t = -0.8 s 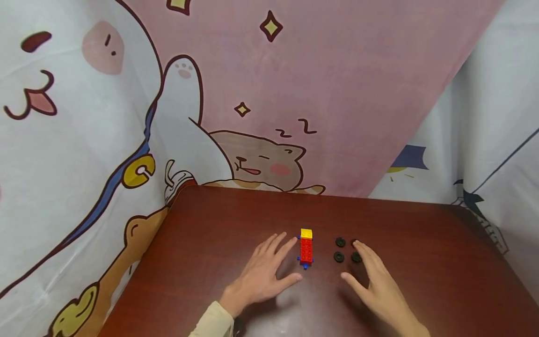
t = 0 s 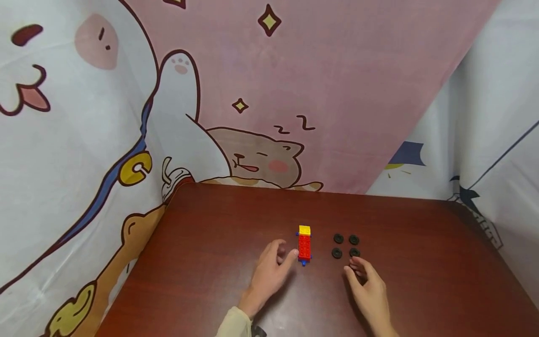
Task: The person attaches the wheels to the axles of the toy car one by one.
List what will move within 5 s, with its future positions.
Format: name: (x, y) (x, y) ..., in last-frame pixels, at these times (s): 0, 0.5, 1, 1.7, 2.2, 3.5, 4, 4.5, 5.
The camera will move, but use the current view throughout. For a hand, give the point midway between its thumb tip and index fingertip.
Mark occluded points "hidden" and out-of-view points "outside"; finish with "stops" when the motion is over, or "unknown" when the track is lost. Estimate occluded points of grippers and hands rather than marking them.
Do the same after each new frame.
red, yellow and blue toy car: (304, 244) (304, 244) (305, 244) (305, 240) (309, 197) (317, 173) stops
black toy wheel: (337, 253) (337, 253) (337, 253) (337, 249) (339, 215) (328, 192) (324, 191) (324, 195) (323, 197)
left hand: (298, 248) (308, 250) (313, 248) (312, 244) (318, 205) (325, 180) (326, 184) (328, 189) (327, 190)
right hand: (357, 263) (348, 259) (343, 255) (339, 249) (342, 216) (327, 194) (325, 195) (329, 184) (328, 187)

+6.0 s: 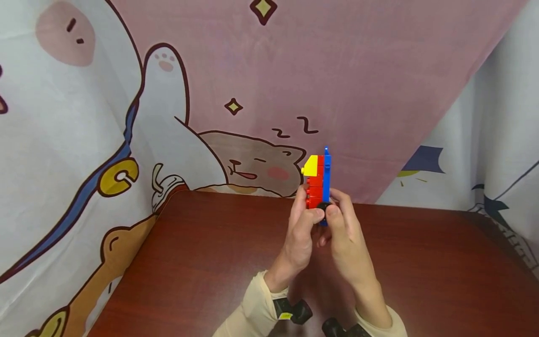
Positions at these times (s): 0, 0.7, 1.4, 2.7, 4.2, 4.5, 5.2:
red, yellow and blue toy car: (318, 186) (318, 187) (319, 189) (329, 210) (331, 217) stops
black toy wheel: (323, 212) (325, 211) (325, 214) (338, 236) (339, 241) stops
left hand: (330, 199) (328, 199) (330, 194) (324, 185) (336, 193) stops
right hand: (330, 198) (329, 199) (334, 198) (344, 200) (384, 291) (373, 279) (368, 269)

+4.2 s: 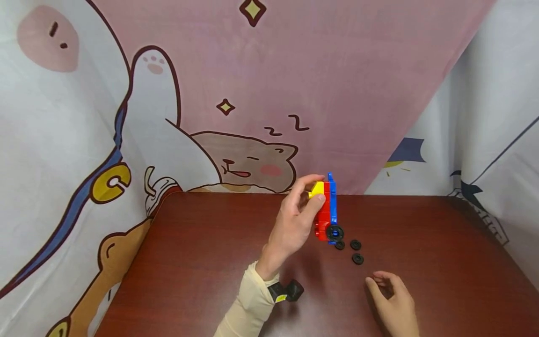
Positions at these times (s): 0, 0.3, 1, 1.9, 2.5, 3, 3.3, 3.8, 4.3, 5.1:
red, yellow and blue toy car: (326, 211) (326, 211) (325, 211) (320, 209) (324, 212) (325, 219) stops
black toy wheel: (334, 233) (335, 234) (335, 234) (329, 230) (333, 233) (330, 239) (334, 239) (326, 242) (329, 243) (332, 245)
black toy wheel: (357, 258) (357, 258) (356, 259) (344, 204) (342, 196) (336, 199) (334, 199) stops
right hand: (377, 277) (366, 267) (362, 258) (348, 204) (350, 196) (342, 199) (339, 199) (336, 201) (338, 191) (335, 194)

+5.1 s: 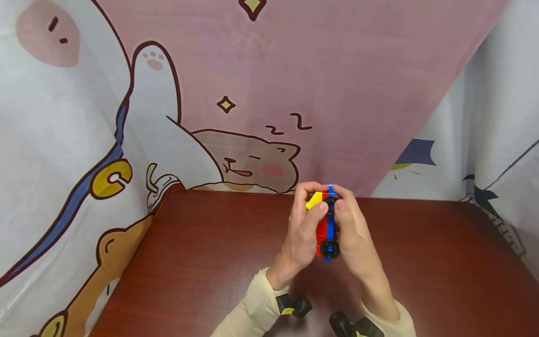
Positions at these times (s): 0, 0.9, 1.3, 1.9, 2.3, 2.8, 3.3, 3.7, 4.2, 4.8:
red, yellow and blue toy car: (324, 225) (323, 224) (315, 216) (322, 211) (336, 202) (339, 197) (332, 191) (338, 189) (340, 191) (329, 192)
black toy wheel: (330, 249) (330, 248) (323, 241) (334, 232) hidden hidden hidden hidden (323, 213) (316, 213)
black toy wheel: (331, 204) (331, 204) (323, 197) (336, 193) (354, 186) (356, 180) (339, 175) (326, 171) (324, 172) (315, 173)
left hand: (331, 197) (325, 195) (315, 189) (326, 187) (323, 186) (338, 202) (335, 197) (328, 194) (330, 188) (324, 184)
right hand: (335, 195) (338, 194) (342, 212) (330, 228) (345, 219) (349, 214) (342, 224) (342, 215) (345, 215) (341, 217)

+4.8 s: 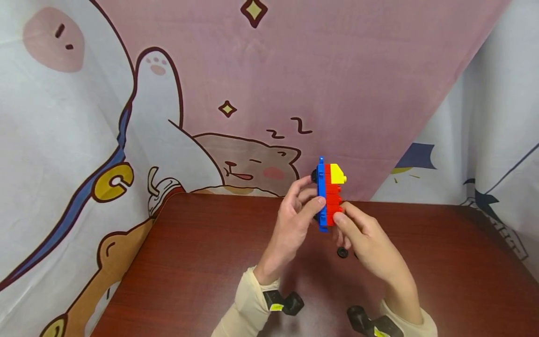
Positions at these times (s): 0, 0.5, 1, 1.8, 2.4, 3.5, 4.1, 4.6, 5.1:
red, yellow and blue toy car: (329, 195) (325, 193) (333, 195) (335, 197) (333, 197) (335, 194) (339, 194) (340, 193) (345, 190)
black toy wheel: (315, 176) (310, 174) (317, 176) (319, 177) (319, 178) (320, 180) (324, 180) (326, 178) (330, 173)
black toy wheel: (358, 253) (358, 253) (358, 253) (359, 253) (358, 245) (334, 211) stops
left hand: (325, 187) (320, 186) (325, 187) (330, 189) (327, 188) (330, 198) (337, 206) (337, 206) (343, 204)
right hand: (341, 221) (371, 229) (382, 270) (367, 256) (366, 245) (340, 215) (341, 215) (348, 206) (350, 193)

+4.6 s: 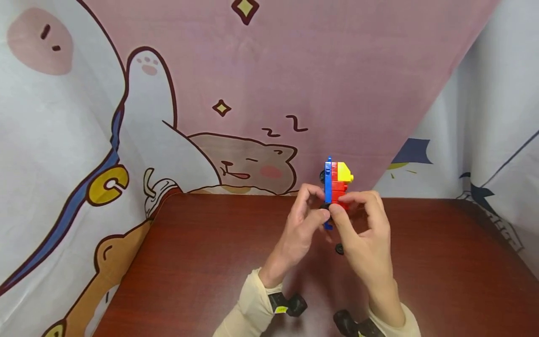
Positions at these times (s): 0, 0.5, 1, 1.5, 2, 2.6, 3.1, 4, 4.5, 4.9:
red, yellow and blue toy car: (336, 191) (341, 189) (346, 189) (345, 189) (346, 193) (358, 214) (341, 222) (336, 216) stops
black toy wheel: hidden hidden hidden hidden hidden (339, 228) (333, 229) (322, 232) stops
black toy wheel: (323, 177) (326, 172) (331, 170) (330, 170) (329, 173) (345, 190) (327, 199) (321, 196) stops
black toy wheel: (329, 213) (332, 211) (338, 211) (337, 213) (340, 217) (350, 237) (335, 245) (330, 239) stops
left hand: (334, 204) (340, 202) (344, 203) (343, 204) (344, 208) (344, 204) (344, 201) (336, 192) stops
right hand: (344, 204) (346, 191) (351, 192) (349, 194) (358, 193) (374, 189) (352, 197) (362, 220) (352, 246) (349, 250)

